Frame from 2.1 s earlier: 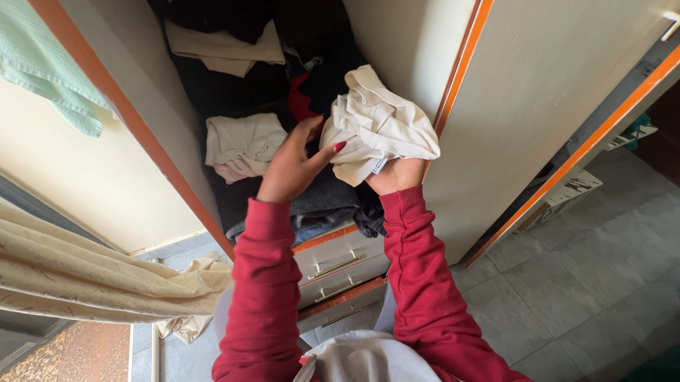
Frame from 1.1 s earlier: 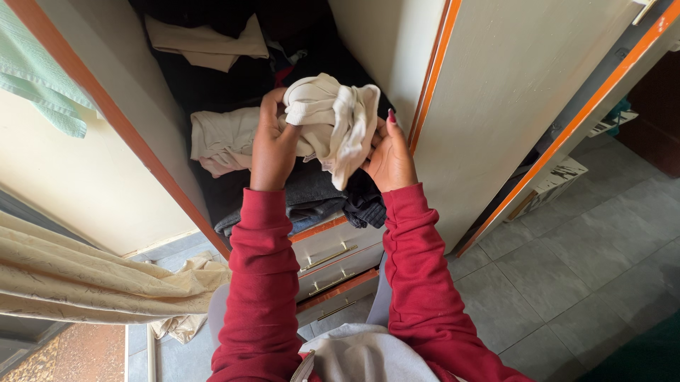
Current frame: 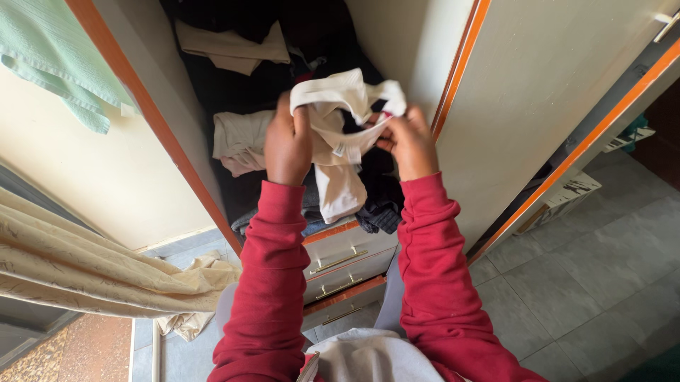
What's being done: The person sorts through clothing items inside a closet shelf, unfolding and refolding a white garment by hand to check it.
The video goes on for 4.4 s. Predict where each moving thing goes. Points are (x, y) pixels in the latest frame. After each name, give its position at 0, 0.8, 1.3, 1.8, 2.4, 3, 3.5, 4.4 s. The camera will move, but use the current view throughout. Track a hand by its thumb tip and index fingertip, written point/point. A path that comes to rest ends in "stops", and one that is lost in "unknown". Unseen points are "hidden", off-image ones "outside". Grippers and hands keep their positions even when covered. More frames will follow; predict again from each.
cream ribbed tank top: (338, 133) (327, 122) (313, 94) (318, 130) (325, 129) (329, 148) (333, 136) (338, 119)
left hand: (295, 101)/(300, 95) outside/(233, 3) outside (305, 149)/(308, 144) (312, 164)/(318, 157) (308, 126)/(300, 121) (313, 88)/(310, 84) (263, 167)/(257, 145)
right hand: (384, 115)/(380, 113) outside outside (350, 198)/(357, 172) (389, 139)/(387, 134) (378, 114)/(373, 108) (393, 104)/(380, 101) (440, 84)/(448, 75)

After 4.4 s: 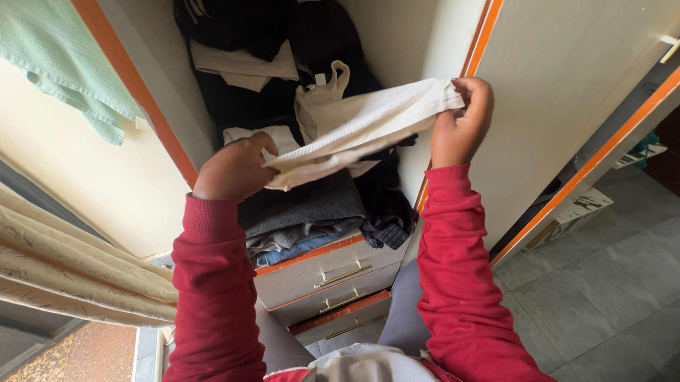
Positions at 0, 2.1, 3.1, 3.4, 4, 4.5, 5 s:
cream ribbed tank top: (345, 127) (323, 121) (330, 140) (330, 144) (329, 127) (338, 125) (338, 125)
left hand: (272, 174)/(267, 152) outside (203, 47)/(197, 61) (218, 68)/(220, 95) (260, 119)/(252, 109) (289, 175)/(294, 170) (320, 172)/(312, 157)
right hand: (445, 93)/(453, 85) outside (456, 27)/(451, 35) (448, 46)/(437, 56) (323, 145)/(324, 133) (334, 157)/(326, 158) (338, 160)/(329, 157)

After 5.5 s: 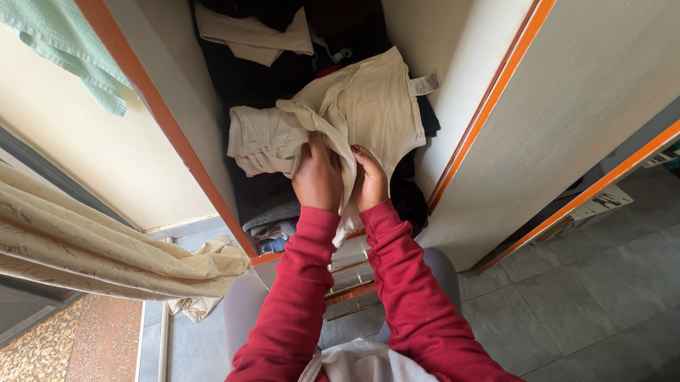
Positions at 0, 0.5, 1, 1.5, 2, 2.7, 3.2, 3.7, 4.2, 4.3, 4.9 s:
cream ribbed tank top: (357, 117) (359, 118) (356, 119) (354, 122) (343, 144) (331, 149) (334, 144) (339, 137) (350, 146) (359, 149) (356, 218)
left hand: (332, 151)/(316, 131) (321, 161)/(313, 143) (297, 168)/(295, 151) (281, 179)/(274, 177) (276, 108)/(271, 114) (261, 109)/(257, 110) (276, 111)/(261, 106) (268, 104)/(260, 102) (233, 85)/(241, 79) (236, 90)/(247, 82) (259, 142)/(269, 137)
right hand: (361, 153)/(351, 146) (357, 154)/(349, 154) (338, 154)/(339, 150) (338, 153)/(338, 144) (407, 119)/(406, 109) (383, 62)/(398, 62) (391, 46)/(402, 46) (412, 44)/(420, 53) (477, 54)/(480, 58) (495, 67)/(495, 69) (484, 145)/(470, 136)

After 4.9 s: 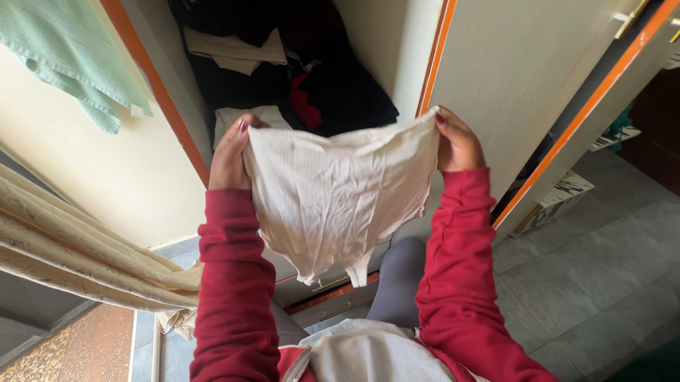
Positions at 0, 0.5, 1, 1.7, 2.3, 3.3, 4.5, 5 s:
cream ribbed tank top: (338, 191) (338, 168) (342, 145) (281, 131) (278, 151) (278, 154) (287, 174) (286, 153)
left hand: (247, 126)/(255, 122) (296, 121)/(300, 113) (319, 89)/(313, 69) (231, 63)/(230, 50) (239, 76)/(225, 52) (274, 198)/(298, 170) (312, 219)/(321, 191) (285, 144)/(275, 132)
right hand: (441, 117)/(429, 112) (371, 115)/(369, 115) (406, 100)/(383, 95) (319, 79)/(308, 82) (299, 81)/(299, 62) (316, 177)/(314, 182) (315, 156)/(295, 159) (308, 162)/(289, 164)

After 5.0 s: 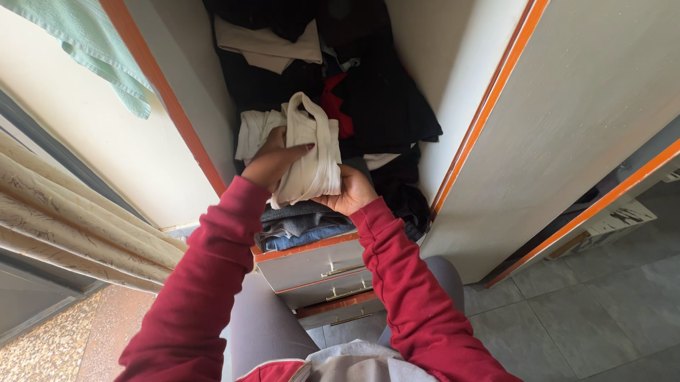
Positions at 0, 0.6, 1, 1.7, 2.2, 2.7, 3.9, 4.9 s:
cream ribbed tank top: (310, 154) (318, 144) (330, 127) (357, 148) (372, 170) (365, 183) (291, 129) (279, 128)
left hand: (310, 147)/(301, 131) (317, 200)/(325, 155) (321, 127)/(329, 111) (341, 118)/(369, 124) (343, 148)/(370, 149) (322, 151)/(326, 149) (258, 117)/(234, 88) (269, 126)/(260, 107)
right hand: (333, 164)/(313, 164) (346, 150)/(327, 153) (379, 132)/(339, 139) (397, 147)/(390, 154) (413, 148)/(385, 141) (396, 157)/(375, 154) (310, 97)/(290, 102) (301, 95)/(300, 124)

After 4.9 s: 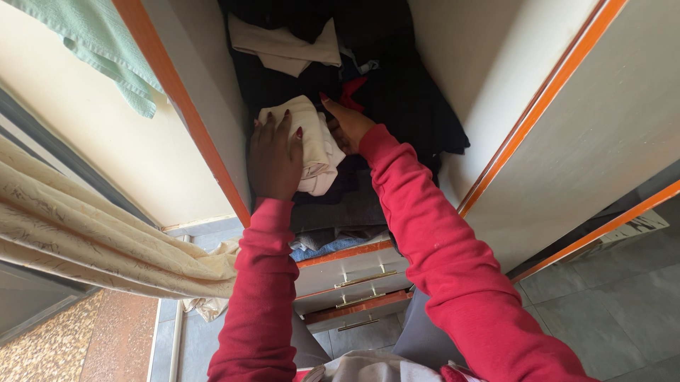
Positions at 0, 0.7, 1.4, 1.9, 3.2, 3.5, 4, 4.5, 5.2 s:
cream ribbed tank top: (306, 136) (312, 129) (359, 172) (445, 188) (311, 131) (313, 124) (322, 126) (322, 127) (315, 122)
folded white and pale pink garments: (317, 180) (313, 185) (372, 251) (409, 200) (327, 168) (323, 164) (334, 166) (337, 164) (332, 157)
folded black clothes: (324, 197) (324, 197) (324, 197) (324, 197) (324, 197) (298, 177) (309, 181) (309, 179) (304, 168)
left hand: (297, 134)/(287, 113) (305, 120)/(299, 91) (336, 164)/(330, 151) (372, 183)/(380, 167) (255, 143)/(258, 145) (258, 148)/(258, 147) (272, 155)/(272, 148) (272, 152)/(270, 156) (271, 160)/(271, 147)
right hand: (326, 100)/(321, 129) (318, 116)/(302, 112) (384, 165)/(367, 144) (465, 181)/(451, 155) (327, 120)/(313, 121) (329, 115)/(314, 116) (337, 115)/(322, 114) (339, 114)/(325, 113) (328, 119)/(315, 117)

